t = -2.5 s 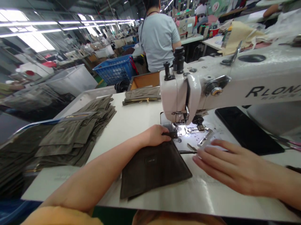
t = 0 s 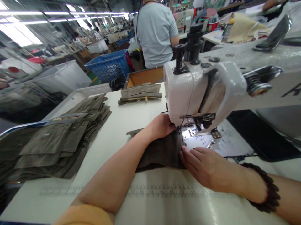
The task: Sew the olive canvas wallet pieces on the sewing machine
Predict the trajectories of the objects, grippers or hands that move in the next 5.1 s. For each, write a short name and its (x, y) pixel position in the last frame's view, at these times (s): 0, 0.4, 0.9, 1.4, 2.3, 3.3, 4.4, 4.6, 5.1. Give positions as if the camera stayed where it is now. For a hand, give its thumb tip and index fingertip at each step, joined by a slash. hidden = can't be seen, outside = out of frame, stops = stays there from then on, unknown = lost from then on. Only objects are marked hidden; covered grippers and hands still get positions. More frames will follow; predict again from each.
olive canvas wallet piece: (159, 148) (159, 149) (159, 145) (157, 141) (157, 139) (155, 139) (155, 131) (155, 126) (154, 122)
left hand: (175, 125)/(177, 124) (176, 127)/(178, 124) (173, 121)/(175, 120) (179, 160)/(179, 145) (173, 141)/(179, 140) (183, 158)/(182, 156) (178, 148)/(182, 144) (176, 142)/(180, 139) (176, 133)/(178, 131)
right hand: (191, 163)/(180, 156) (190, 164)/(179, 157) (190, 155)/(180, 149) (193, 149)/(189, 144) (194, 157)/(192, 153) (195, 168)/(194, 165) (187, 156)/(188, 149) (186, 156)/(184, 141) (186, 156)/(184, 142)

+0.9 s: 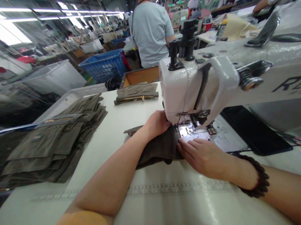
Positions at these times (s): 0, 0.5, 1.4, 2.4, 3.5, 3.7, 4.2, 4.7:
olive canvas wallet piece: (157, 144) (155, 140) (155, 138) (153, 138) (152, 130) (152, 125) (152, 121) (146, 138)
left hand: (170, 120)/(172, 119) (177, 158)/(177, 144) (171, 139)/(176, 139) (181, 156)/(180, 154) (175, 147)/(179, 143) (174, 141)/(178, 137) (173, 132)/(175, 130) (172, 138)/(173, 138)
right hand: (188, 153)/(178, 147) (191, 147)/(187, 142) (191, 154)/(190, 151) (193, 165)/(192, 163) (185, 154)/(185, 147) (183, 154)/(181, 140) (183, 154)/(182, 140) (187, 154)/(186, 147)

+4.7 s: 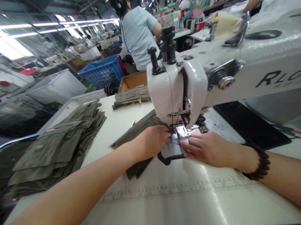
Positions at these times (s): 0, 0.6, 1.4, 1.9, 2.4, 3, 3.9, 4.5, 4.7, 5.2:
olive canvas wallet piece: (143, 141) (175, 180) (168, 170) (168, 179) (167, 181) (166, 179) (161, 143) (157, 128) (156, 123) (153, 118)
left hand: (170, 139)/(171, 138) (175, 154)/(179, 143) outside/(194, 190) outside/(200, 220) outside outside (181, 180)/(186, 169) (172, 151)/(177, 145) (170, 145)/(175, 139) (169, 135)/(172, 132)
right hand: (184, 154)/(183, 147) (190, 160)/(191, 161) outside outside outside outside (200, 181)/(190, 175) (185, 152)/(183, 150) (182, 150)/(178, 141) (181, 149)/(178, 140)

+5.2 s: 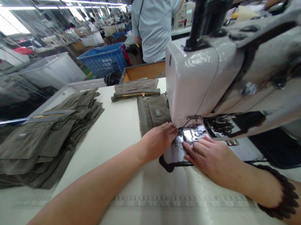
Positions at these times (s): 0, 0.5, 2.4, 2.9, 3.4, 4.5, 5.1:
olive canvas wallet piece: (157, 116) (156, 116) hidden hidden (167, 162) (154, 161) (153, 147)

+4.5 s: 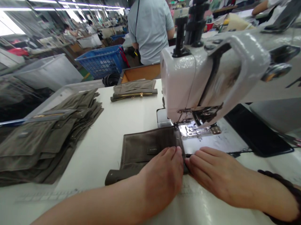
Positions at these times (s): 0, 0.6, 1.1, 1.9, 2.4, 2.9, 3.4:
olive canvas wallet piece: (151, 154) (150, 142) (149, 132) (150, 136) (150, 135) (151, 134) (151, 130)
left hand: (178, 168)/(183, 157) (176, 149)/(179, 142) (166, 139)/(178, 135) (171, 149)/(173, 146) (175, 152)/(176, 150) (173, 150)/(174, 149) (173, 143)/(174, 142)
right hand: (195, 175)/(190, 171) (188, 150)/(184, 148) (192, 137)/(190, 129) (188, 148)/(187, 146) (189, 148)/(190, 151) (189, 145)/(190, 151) (192, 139)/(186, 141)

